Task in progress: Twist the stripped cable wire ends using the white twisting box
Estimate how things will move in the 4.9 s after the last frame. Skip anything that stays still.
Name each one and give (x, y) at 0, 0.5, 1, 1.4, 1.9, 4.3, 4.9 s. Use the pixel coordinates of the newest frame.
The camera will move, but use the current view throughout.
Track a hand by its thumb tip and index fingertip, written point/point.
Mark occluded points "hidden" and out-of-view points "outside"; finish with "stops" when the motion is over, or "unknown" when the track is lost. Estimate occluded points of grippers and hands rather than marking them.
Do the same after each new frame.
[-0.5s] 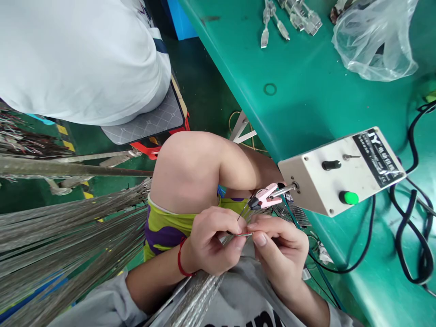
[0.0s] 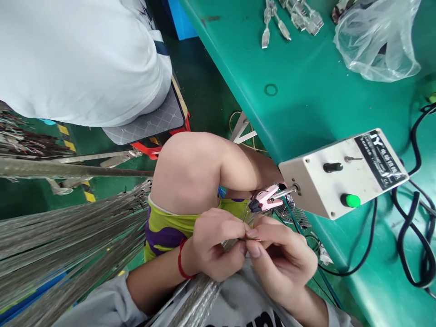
silver braided cable with stripped wire ends: (242, 239) (237, 237) (234, 227) (233, 220) (229, 213) (227, 211) (238, 244)
left hand: (254, 249)/(254, 243) (246, 244)/(246, 239) (242, 231)/(242, 226) (241, 219)/(241, 222) (242, 213)/(240, 218) (235, 210)/(233, 215) (246, 246)/(246, 249)
right hand: (246, 240)/(243, 240) (251, 240)/(244, 237) (274, 214)/(259, 237) (283, 202)/(257, 181) (282, 194)/(259, 186) (350, 222)/(344, 206) (250, 240)/(251, 235)

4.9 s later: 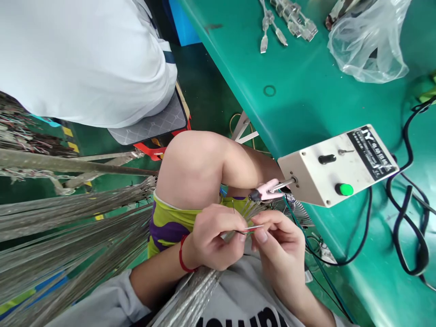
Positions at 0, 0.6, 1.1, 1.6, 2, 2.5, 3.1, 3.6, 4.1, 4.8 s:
silver braided cable with stripped wire ends: (240, 232) (239, 233) (252, 245) (246, 240) (241, 236) (235, 220) (230, 204) (233, 205) (233, 206) (231, 204)
left hand: (247, 233)/(247, 235) (247, 235)/(246, 235) (254, 251)/(257, 251) (253, 249)/(250, 244) (249, 242)/(248, 239) (244, 218)/(241, 219) (241, 205)/(236, 206) stops
right hand: (251, 229)/(251, 224) (246, 229)/(249, 226) (252, 220)/(250, 224) (249, 227)/(246, 226) (247, 241)/(244, 232) (261, 209)/(246, 216) (284, 186)/(259, 178) (284, 183)/(258, 183) (285, 183)/(259, 182) unknown

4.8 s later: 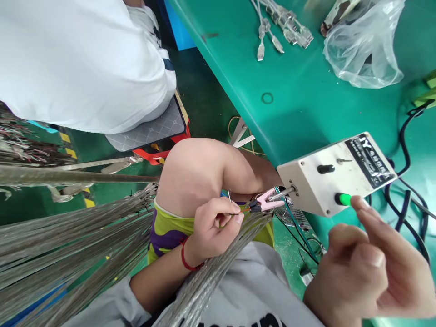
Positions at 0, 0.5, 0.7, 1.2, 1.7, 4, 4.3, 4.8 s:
silver braided cable with stripped wire ends: (232, 213) (220, 220) (232, 239) (238, 246) (239, 240) (223, 226) (241, 246) (247, 252)
left hand: (241, 214)/(238, 215) (231, 220)/(230, 222) (242, 238)/(241, 239) (244, 252)/(248, 248) (243, 242)/(243, 240) (233, 227)/(231, 232) (244, 244)/(246, 251) (251, 255)/(253, 257)

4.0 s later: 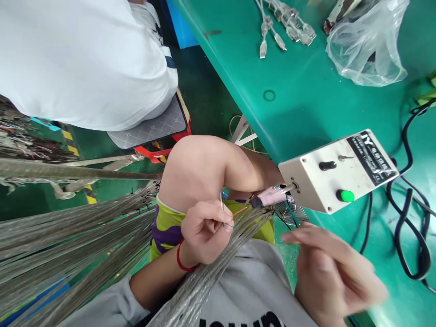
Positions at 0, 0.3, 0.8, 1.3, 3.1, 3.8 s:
silver braided cable with stripped wire ends: (223, 221) (241, 241) (247, 246) (227, 214) (220, 212) (232, 217)
left hand: (233, 222)/(231, 226) (244, 238)/(246, 245) (251, 249)/(253, 251) (239, 213)/(235, 216) (235, 209)/(232, 214) (242, 218)/(240, 221)
right hand: (284, 244)/(277, 231) (245, 231)/(246, 232) (249, 226)/(247, 231) (289, 192)/(256, 184) (358, 228)/(351, 202) (283, 201)/(255, 182)

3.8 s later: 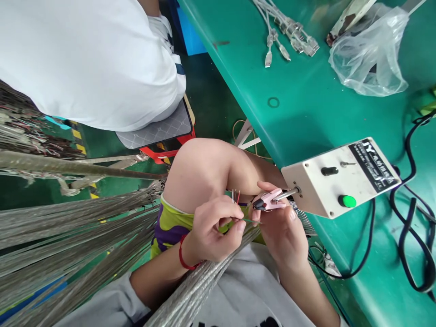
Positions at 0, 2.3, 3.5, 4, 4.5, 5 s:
silver braided cable with stripped wire ends: (235, 218) (222, 215) (252, 240) (253, 240) (250, 234) (203, 213)
left hand: (245, 219)/(243, 221) (232, 219)/(230, 221) unknown

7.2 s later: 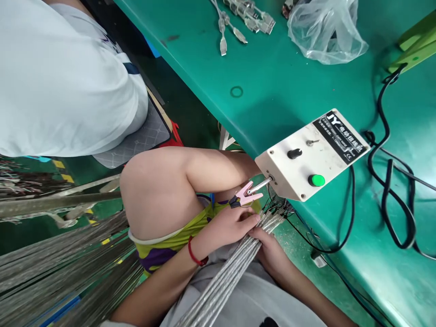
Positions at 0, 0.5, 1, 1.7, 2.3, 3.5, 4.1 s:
silver braided cable with stripped wire ends: hidden (224, 205) (215, 202) (242, 233) (240, 234) (235, 226) (236, 238)
bundle of silver braided cables: (232, 272) (233, 271) (199, 314) stops
left hand: (260, 218)/(257, 223) (227, 204)/(227, 209) (213, 202)/(218, 204) (247, 238)/(244, 237) (245, 235)/(243, 234) (238, 228)/(238, 228) (239, 246)/(239, 243)
right hand: (245, 228)/(247, 226) (250, 227)/(247, 245) (247, 243)/(247, 258) (248, 232)/(247, 231) (241, 240)/(239, 229) (239, 223)/(237, 224) (238, 224)/(238, 226)

